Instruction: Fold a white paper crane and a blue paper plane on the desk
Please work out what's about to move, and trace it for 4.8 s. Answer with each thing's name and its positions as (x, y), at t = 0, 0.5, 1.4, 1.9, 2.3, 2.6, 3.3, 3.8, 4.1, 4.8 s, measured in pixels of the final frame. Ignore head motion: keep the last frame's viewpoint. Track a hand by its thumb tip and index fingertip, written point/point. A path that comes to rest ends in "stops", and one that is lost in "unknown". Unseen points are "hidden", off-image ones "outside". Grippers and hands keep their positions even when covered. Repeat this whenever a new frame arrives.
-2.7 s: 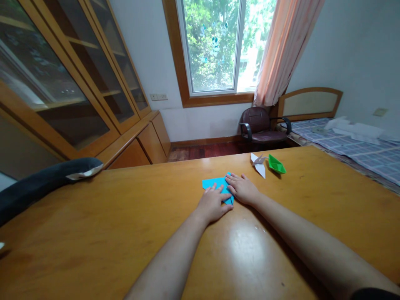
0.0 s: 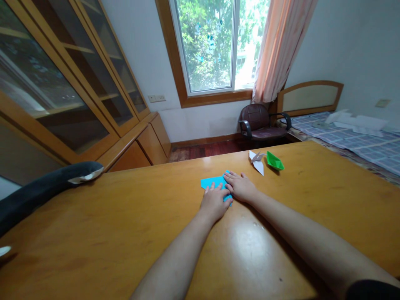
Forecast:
left hand: (232, 201)/(231, 193) (234, 204)/(228, 190) (227, 202)/(228, 196) (232, 204)/(228, 195) (231, 204)/(227, 193) (231, 204)/(227, 193) (232, 203)/(227, 193) (233, 203)/(228, 186) stops

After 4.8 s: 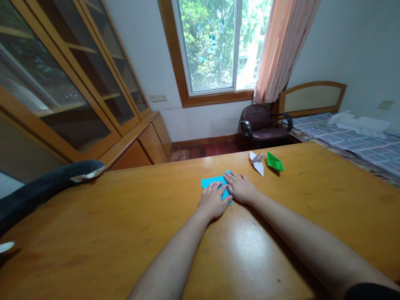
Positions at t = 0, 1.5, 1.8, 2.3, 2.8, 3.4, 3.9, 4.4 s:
left hand: (232, 198)/(227, 186) (232, 199)/(227, 184) (232, 199)/(227, 184) (233, 199)/(227, 184) (232, 199)/(226, 184) (232, 199)/(227, 184) (237, 208)/(227, 184) (239, 213)/(227, 184)
right hand: (228, 185)/(224, 176) (238, 195)/(229, 195) (240, 196)/(229, 196) (242, 194)/(229, 189) (241, 182)/(232, 175) (235, 194)/(228, 196) (235, 202)/(230, 205) unknown

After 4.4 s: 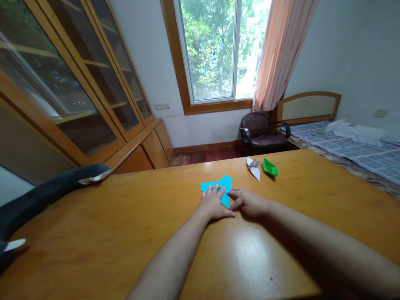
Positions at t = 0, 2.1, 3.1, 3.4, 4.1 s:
blue folded paper: (219, 189) (222, 195) (216, 199) (219, 203) (221, 204)
left hand: (236, 217)/(225, 189) (215, 205)/(219, 208) (239, 215)/(229, 205) (214, 191)/(215, 193) (217, 196)/(220, 189)

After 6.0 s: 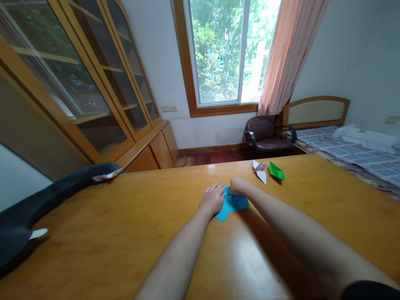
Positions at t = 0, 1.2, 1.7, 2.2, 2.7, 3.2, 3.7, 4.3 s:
right hand: (228, 189)/(231, 185) (234, 192)/(232, 191) (235, 195)/(232, 195) (230, 207)/(226, 190) (230, 206)/(225, 193) (231, 206)/(224, 194) (232, 200)/(224, 197) (232, 202)/(224, 192)

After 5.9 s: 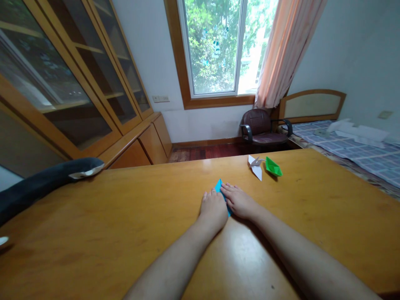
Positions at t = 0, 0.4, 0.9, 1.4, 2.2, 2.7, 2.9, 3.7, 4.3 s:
blue folded paper: (222, 202) (218, 202) (217, 203) (213, 198) (213, 197) stops
left hand: (223, 200)/(222, 195) (221, 197)/(218, 197) (221, 199)/(220, 196) (220, 197)/(218, 200) (219, 197)/(217, 199) (220, 197)/(217, 198) (219, 197)/(217, 198) (225, 206)/(221, 203) (221, 202)/(217, 203)
right hand: (226, 199)/(219, 189) (222, 200)/(220, 198) (228, 200)/(226, 201) (229, 201)/(226, 204) (230, 197)/(228, 200) (230, 196)/(229, 200) (229, 196)/(229, 200) (226, 204)/(225, 205) (223, 201)/(225, 205)

